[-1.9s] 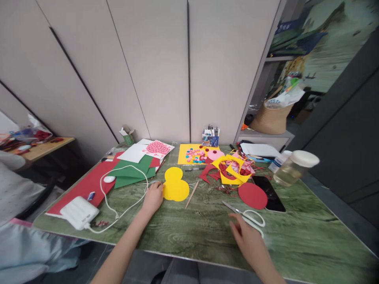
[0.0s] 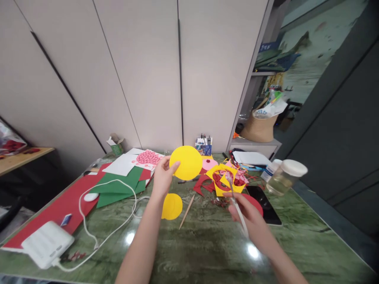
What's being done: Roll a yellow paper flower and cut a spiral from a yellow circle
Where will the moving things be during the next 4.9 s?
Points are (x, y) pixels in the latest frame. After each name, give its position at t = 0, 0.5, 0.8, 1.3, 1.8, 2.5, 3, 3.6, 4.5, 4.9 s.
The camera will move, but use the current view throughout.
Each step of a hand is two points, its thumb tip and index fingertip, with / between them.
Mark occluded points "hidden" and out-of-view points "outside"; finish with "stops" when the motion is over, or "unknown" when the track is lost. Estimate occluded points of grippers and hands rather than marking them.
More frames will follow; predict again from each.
large yellow paper circle: (186, 163) (178, 154) (178, 152) (177, 154) (182, 154) (184, 152) (184, 153) (185, 154) stops
white-handled scissors: (235, 200) (211, 181) (208, 182) (206, 183) (208, 181) (209, 181) (209, 180) (212, 177) stops
left hand: (179, 163)/(177, 158) (168, 155)/(161, 151) (170, 155)/(161, 149) (170, 158)/(173, 154) (181, 159)/(182, 159) (186, 161)/(180, 151) (188, 162)/(181, 152) (185, 164)/(181, 153) stops
right hand: (227, 207)/(224, 199) (205, 184)/(205, 188) (203, 183)/(201, 185) (201, 185)/(199, 187) (203, 184)/(201, 185) (204, 182)/(201, 184) (204, 181)/(201, 183) (207, 180)/(205, 183) stops

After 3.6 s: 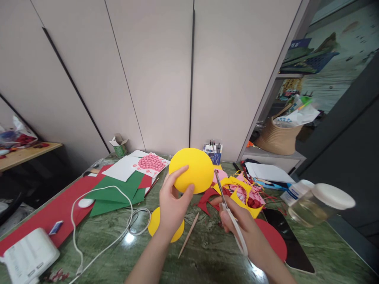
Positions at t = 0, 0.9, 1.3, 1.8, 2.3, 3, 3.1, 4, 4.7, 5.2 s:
large yellow paper circle: (191, 170) (190, 171) (192, 173) (192, 171) (195, 174) (194, 173) (194, 172) (198, 175) stops
left hand: (191, 184)/(187, 169) (189, 184)/(185, 168) (190, 186)/(187, 168) (189, 184)/(187, 170) (197, 187)/(190, 169) (195, 186)/(189, 170) (194, 186)/(189, 171) (199, 189)/(193, 172) (201, 191)/(195, 174) (199, 189)/(198, 178)
right hand: (218, 210)/(215, 210) (218, 210)/(216, 211) (217, 210)/(217, 214) (217, 209)/(216, 215) (217, 209)/(214, 212) (217, 209)/(217, 218) (216, 208)/(217, 218) (218, 208)/(216, 214) stops

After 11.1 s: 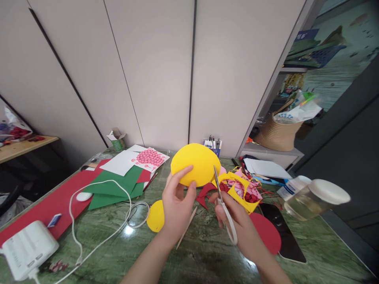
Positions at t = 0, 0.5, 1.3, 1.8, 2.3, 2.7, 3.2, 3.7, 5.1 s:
left hand: (194, 181)/(192, 169) (198, 185)/(194, 168) (198, 184)/(193, 166) (199, 186)/(195, 168) (197, 183)/(193, 166) (201, 187)/(198, 169) (195, 185)/(194, 167) (199, 185)/(193, 167) (195, 183)/(188, 164)

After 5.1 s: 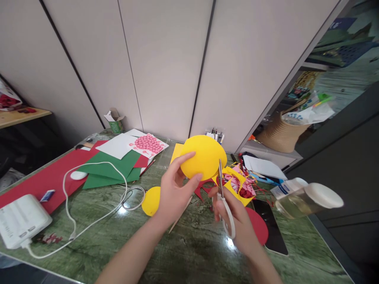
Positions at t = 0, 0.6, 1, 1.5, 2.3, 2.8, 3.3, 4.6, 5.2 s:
large yellow paper circle: (203, 158) (206, 162) (203, 161) (200, 160) (202, 162) (201, 163) (203, 166) (201, 164) (198, 164)
left hand: (199, 175)/(193, 155) (204, 180)/(199, 156) (200, 179)/(197, 154) (201, 176)/(198, 160) (203, 179)/(203, 160) (201, 182)/(204, 161) (201, 184)/(206, 164) (201, 176)/(200, 159) (195, 178)/(198, 159)

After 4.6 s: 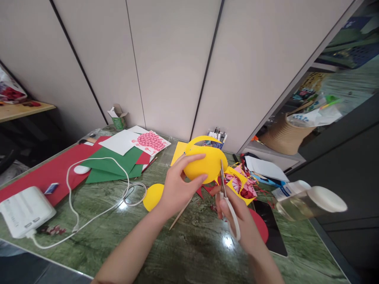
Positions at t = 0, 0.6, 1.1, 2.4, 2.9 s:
large yellow paper circle: (205, 163) (202, 163) (202, 160) (198, 164) (195, 158)
left hand: (205, 175)/(205, 157) (199, 176)/(203, 158) (200, 172)/(193, 148) (196, 175)/(195, 153) (197, 165)/(190, 148)
right hand: (218, 199)/(213, 199) (218, 202)/(214, 204) (218, 201)/(215, 205) (216, 203)/(214, 207) (221, 202)/(220, 204)

